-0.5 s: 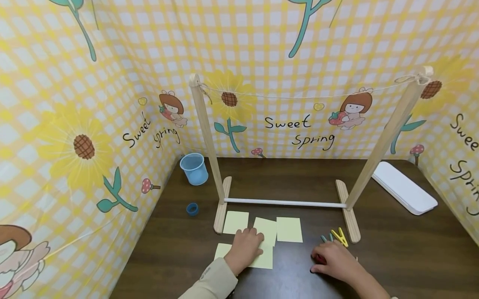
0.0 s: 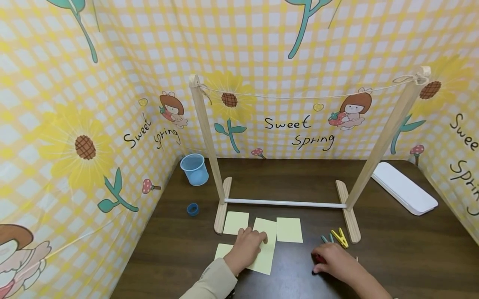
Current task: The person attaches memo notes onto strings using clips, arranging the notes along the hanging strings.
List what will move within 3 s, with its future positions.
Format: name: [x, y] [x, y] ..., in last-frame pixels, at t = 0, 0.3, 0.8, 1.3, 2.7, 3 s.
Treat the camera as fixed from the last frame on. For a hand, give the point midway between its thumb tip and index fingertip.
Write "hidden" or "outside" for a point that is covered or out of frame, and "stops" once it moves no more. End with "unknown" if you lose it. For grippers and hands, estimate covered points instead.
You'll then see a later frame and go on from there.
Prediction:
yellow memo note: [260, 259] [270, 253] [267, 231] [248, 197] [227, 127] [225, 121]
red clothespin: [319, 259] [320, 254] [314, 237] [297, 183] [226, 84] [218, 83]
left hand: [255, 244] [261, 245] [255, 221] [236, 191] [212, 126] [210, 118]
right hand: [303, 262] [306, 257] [299, 239] [284, 186] [217, 69] [208, 69]

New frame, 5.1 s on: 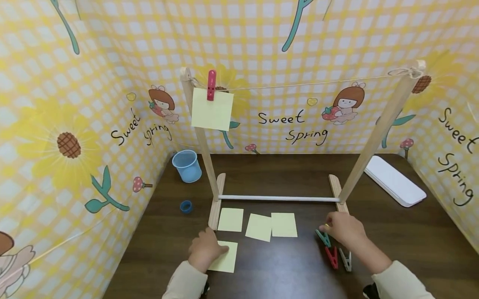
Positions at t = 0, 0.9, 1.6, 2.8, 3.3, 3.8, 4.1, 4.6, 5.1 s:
yellow memo note: [224, 256] [231, 258] [246, 245] [259, 130] [258, 118] [254, 112] stops
light blue clothespin: [323, 238] [321, 234] [319, 219] [279, 93] [260, 74] [255, 85] [253, 85] [253, 88] [253, 90]
left hand: [212, 239] [221, 244] [235, 233] [243, 137] [242, 126] [239, 119] [239, 117] [238, 119] [239, 144]
right hand: [313, 226] [311, 236] [307, 219] [267, 91] [251, 68] [245, 78] [244, 79] [245, 69] [301, 94]

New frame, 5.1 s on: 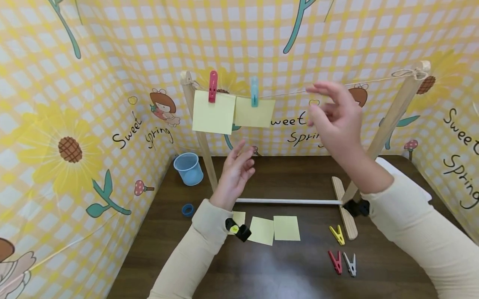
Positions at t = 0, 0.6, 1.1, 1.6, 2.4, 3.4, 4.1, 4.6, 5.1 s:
yellow memo note: [238, 219] [238, 219] [235, 223] [240, 224] [238, 223] [282, 155] [295, 127] [293, 120] [292, 117]
yellow clothespin: [338, 235] [338, 235] [336, 232] [336, 231] [344, 222] [332, 132] [304, 77] [298, 91] [295, 91]
left hand: [240, 146] [217, 215] [224, 224] [228, 224] [221, 219] [265, 158] [278, 134] [276, 126] [275, 126]
right hand: [303, 97] [323, 203] [324, 228] [326, 232] [333, 221] [322, 129] [295, 71] [287, 85] [283, 87]

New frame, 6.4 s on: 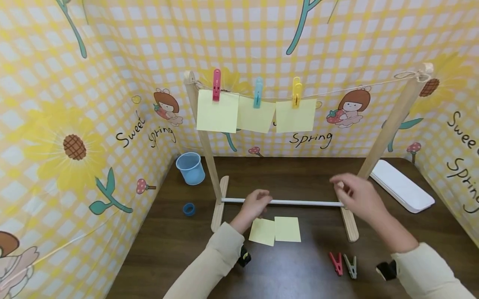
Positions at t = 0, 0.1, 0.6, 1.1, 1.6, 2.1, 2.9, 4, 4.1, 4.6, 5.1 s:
yellow memo note: [262, 232] [262, 232] [263, 231] [260, 230] [259, 228] [268, 208] [331, 148] [336, 115] stops
red clothespin: [337, 263] [337, 263] [337, 266] [337, 264] [341, 263] [347, 233] [368, 120] [343, 88] stops
left hand: [263, 194] [258, 206] [253, 224] [248, 224] [241, 220] [253, 201] [315, 154] [323, 123] [323, 122] [319, 128] [298, 160]
right hand: [323, 184] [322, 202] [323, 249] [321, 254] [324, 257] [331, 226] [358, 119] [332, 79] [331, 80] [333, 77] [371, 107]

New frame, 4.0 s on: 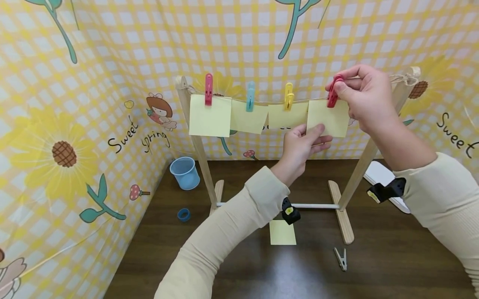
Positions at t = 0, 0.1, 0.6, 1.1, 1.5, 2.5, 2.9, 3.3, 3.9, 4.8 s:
yellow memo note: [282, 233] [282, 233] [282, 233] [282, 233] [282, 233] [283, 232] [283, 232] [290, 226] [333, 175] [366, 123]
gray clothespin: [341, 259] [341, 259] [341, 259] [341, 259] [341, 259] [341, 255] [343, 255] [350, 247] [424, 181] [411, 70]
left hand: [316, 125] [316, 125] [312, 130] [292, 163] [264, 206] [268, 227] [266, 223] [278, 220] [315, 179] [345, 132]
right hand: [322, 83] [322, 83] [324, 81] [361, 109] [347, 190] [328, 252] [329, 252] [333, 241] [365, 173] [380, 66]

